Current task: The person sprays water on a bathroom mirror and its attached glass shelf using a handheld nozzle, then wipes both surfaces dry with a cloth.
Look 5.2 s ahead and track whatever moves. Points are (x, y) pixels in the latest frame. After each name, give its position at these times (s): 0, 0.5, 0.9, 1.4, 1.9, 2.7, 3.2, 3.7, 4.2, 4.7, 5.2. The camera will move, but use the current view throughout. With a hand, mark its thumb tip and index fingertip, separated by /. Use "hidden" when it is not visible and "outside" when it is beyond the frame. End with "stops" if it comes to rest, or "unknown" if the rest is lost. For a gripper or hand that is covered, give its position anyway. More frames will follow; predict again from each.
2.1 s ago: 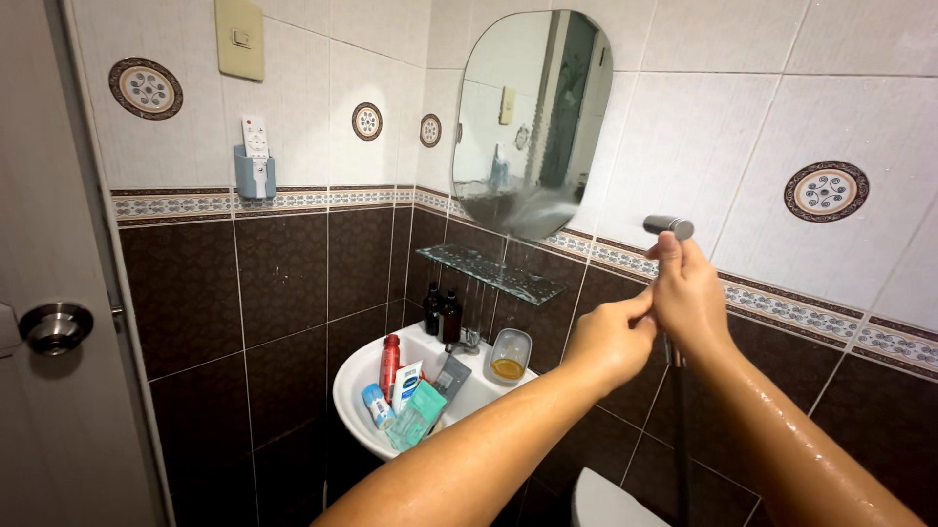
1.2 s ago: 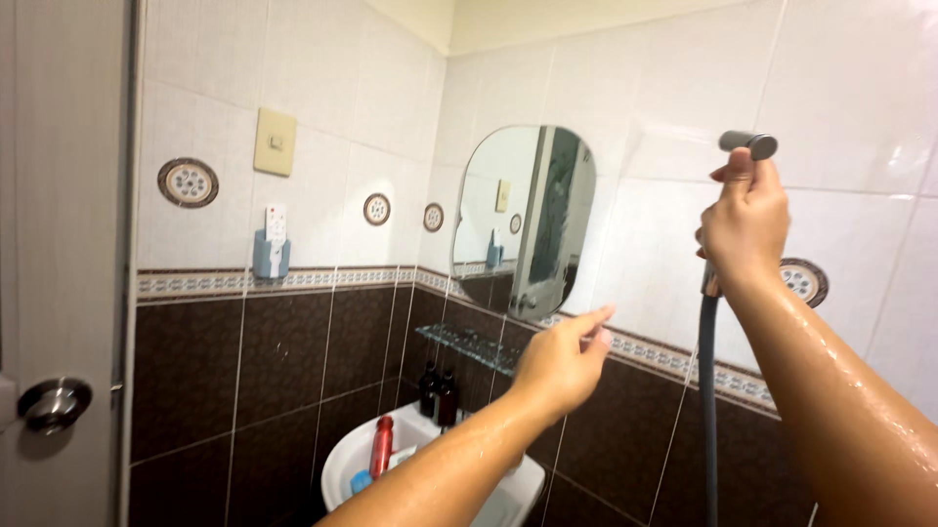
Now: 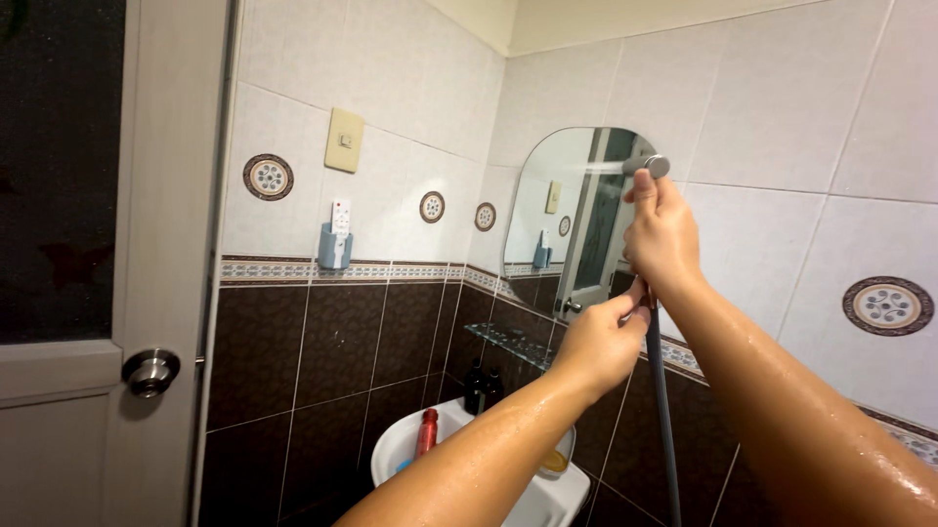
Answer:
metal handheld spray nozzle with grey hose: (648, 167) (614, 164) (554, 198) (513, 239) (490, 282) (439, 337) (440, 324) (366, 348) (322, 388) (318, 493) outside
left hand: (646, 313)/(648, 283) (600, 315)/(603, 295) (553, 335)/(559, 316) (512, 360)/(520, 361) (495, 381)/(504, 399) (444, 444)/(455, 447) (430, 463)/(438, 457) (386, 483)/(400, 485) (346, 518)/(361, 515) outside outside
right hand: (641, 168)/(631, 204) (610, 166)/(594, 199) (553, 204)/(540, 232) (509, 246)/(501, 269) (486, 288)/(481, 313) (436, 342)/(431, 369) (435, 328)/(429, 351) (359, 356)/(359, 380) (316, 396)/(317, 421) (311, 504)/outside outside

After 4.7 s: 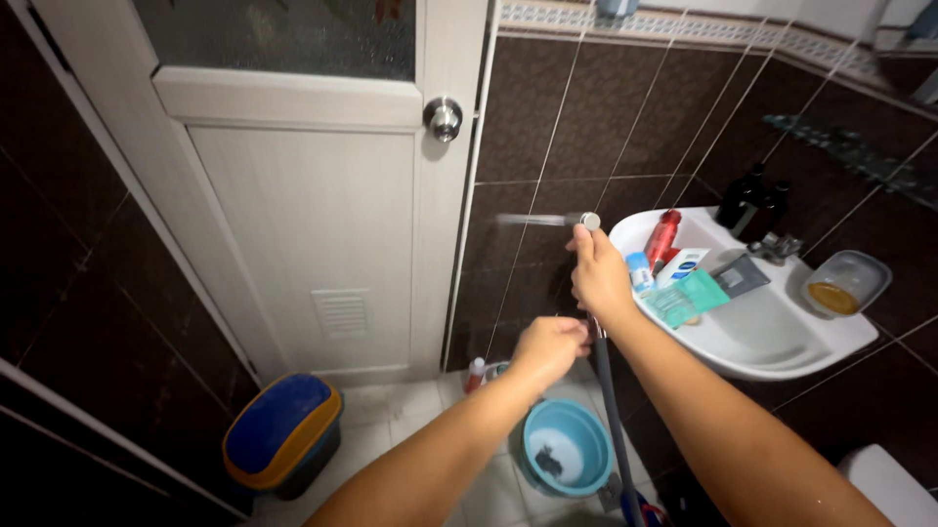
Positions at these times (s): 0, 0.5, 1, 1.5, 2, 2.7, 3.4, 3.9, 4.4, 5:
metal handheld spray nozzle with grey hose: (583, 221) (573, 272) (547, 335) (518, 291) (527, 276) (513, 256) (482, 252) (461, 290) (456, 305) (485, 297)
left hand: (586, 325)/(595, 330) (574, 367)/(582, 374) (569, 390)/(573, 380) (531, 330)/(543, 325) (534, 315)/(549, 316) (521, 299)/(536, 302) (478, 286)/(490, 293) (455, 322)/(461, 335) (458, 354)/(460, 353) (450, 368)/(462, 361)
right hand: (579, 227)/(570, 250) (569, 279)/(568, 293) (540, 336)/(554, 339) (579, 354)/(580, 327) (741, 498)/(741, 478) outside outside (473, 339)/(496, 323) (440, 319)/(467, 295) (475, 307)/(497, 289)

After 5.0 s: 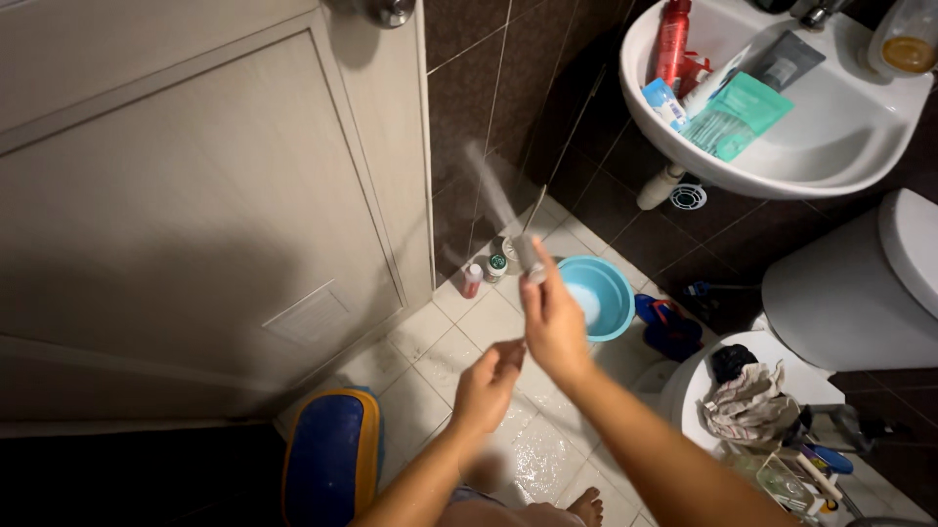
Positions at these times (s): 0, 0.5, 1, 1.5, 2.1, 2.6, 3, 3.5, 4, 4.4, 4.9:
metal handheld spray nozzle with grey hose: (531, 262) (505, 288) (553, 261) (582, 252) (599, 260) (610, 263) (613, 267) (601, 224) (587, 192) (640, 226) (721, 291)
left hand: (515, 357)/(519, 338) (499, 320)/(504, 303) (543, 302)/(544, 282) (566, 308)/(571, 275) (566, 312)/(571, 283) (570, 314)/(575, 285) (570, 315)/(574, 288) (564, 317)/(569, 289) (561, 318)/(564, 291) (552, 326)/(553, 296) (580, 324)/(586, 294)
right hand: (525, 283)/(540, 243) (500, 307)/(509, 275) (550, 281)/(569, 235) (576, 273)/(601, 229) (592, 278)/(618, 241) (602, 281)/(628, 251) (606, 284)/(629, 251) (599, 247)/(622, 203) (584, 217)/(610, 169) (634, 247)/(662, 206) (711, 310)/(747, 278)

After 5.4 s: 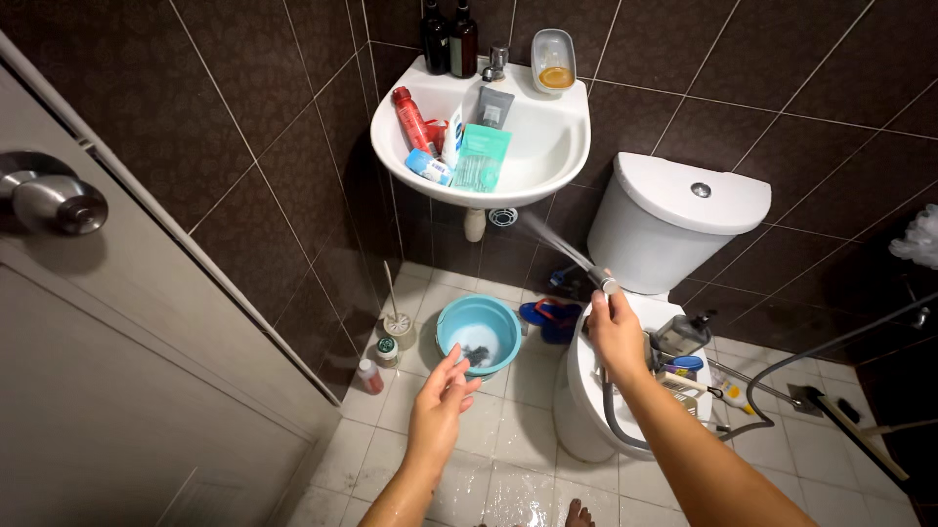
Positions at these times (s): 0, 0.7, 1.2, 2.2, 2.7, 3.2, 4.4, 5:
metal handheld spray nozzle with grey hose: (602, 280) (658, 267) (670, 213) outside outside outside (720, 26) (679, 10)
left hand: (457, 374)/(457, 348) (477, 360)/(475, 336) (472, 334)/(470, 311) (498, 267)/(494, 255) unknown
right hand: (597, 297)/(605, 275) (648, 276)/(651, 271) (663, 224)/(662, 234) (815, 15)/(795, 43) outside outside (720, 38)/(704, 41) (683, 18)/(663, 36)

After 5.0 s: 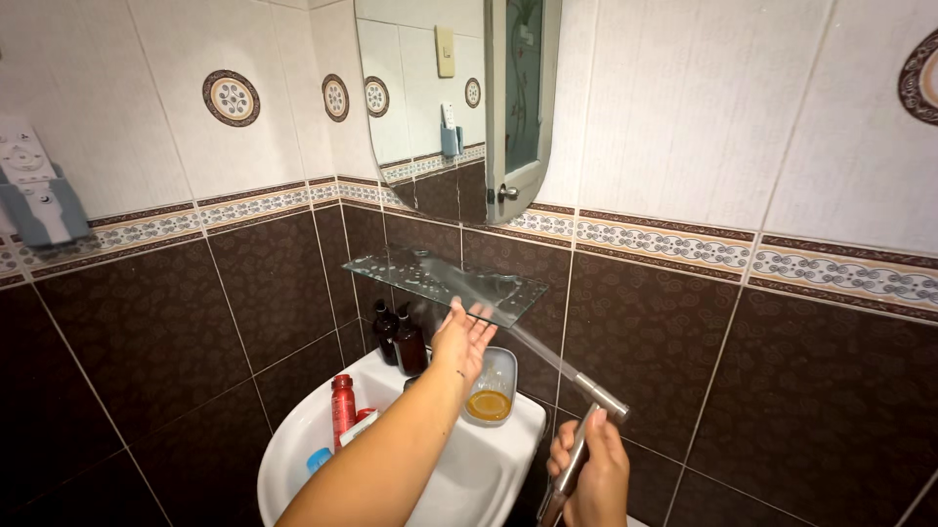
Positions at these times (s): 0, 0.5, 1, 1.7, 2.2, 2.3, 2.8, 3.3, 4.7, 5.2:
metal handheld spray nozzle with grey hose: (599, 398) (606, 359) (589, 347) (552, 374) (535, 370) (528, 369) (534, 378) (584, 375) (589, 382) (630, 357)
left hand: (455, 304)/(460, 299) (456, 304)/(461, 299) (456, 303)/(461, 305) (464, 309)/(449, 320) (431, 306)/(427, 306) (422, 305)/(420, 302) (406, 301)/(409, 298) (418, 301)/(424, 298) (431, 305)/(435, 303) (444, 306)/(449, 304)
right hand: (603, 411)/(579, 426) (611, 367)/(589, 379) (595, 355)/(577, 366) (560, 382)/(539, 395) (541, 382)/(523, 395) (535, 381)/(518, 396) (538, 389)/(520, 403) (588, 384)/(570, 393) (596, 393)/(583, 405) (634, 370)/(626, 395)

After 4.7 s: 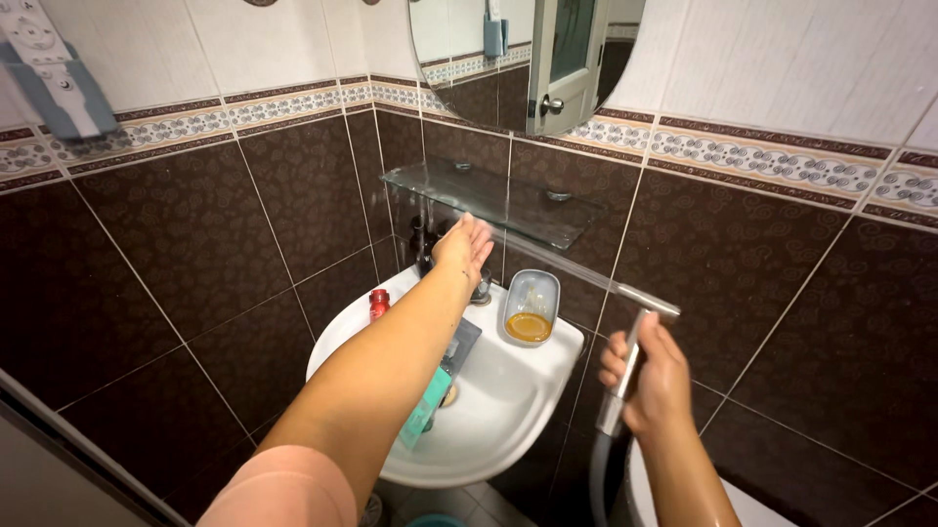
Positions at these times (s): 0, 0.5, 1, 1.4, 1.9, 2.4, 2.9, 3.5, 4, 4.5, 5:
metal handheld spray nozzle with grey hose: (646, 303) (706, 277) (653, 269) (597, 337) (648, 382) (688, 524) outside outside hidden hidden hidden
left hand: (470, 216)/(473, 215) (484, 218)/(489, 217) (482, 222)/(489, 223) (456, 222)/(473, 230) (464, 348)/(470, 343) outside outside outside outside outside outside
right hand: (653, 314)/(636, 325) (709, 291)/(693, 317) (657, 289)/(639, 311) (601, 366)/(579, 356) (645, 418)/(635, 366) outside/(676, 489) outside outside unknown

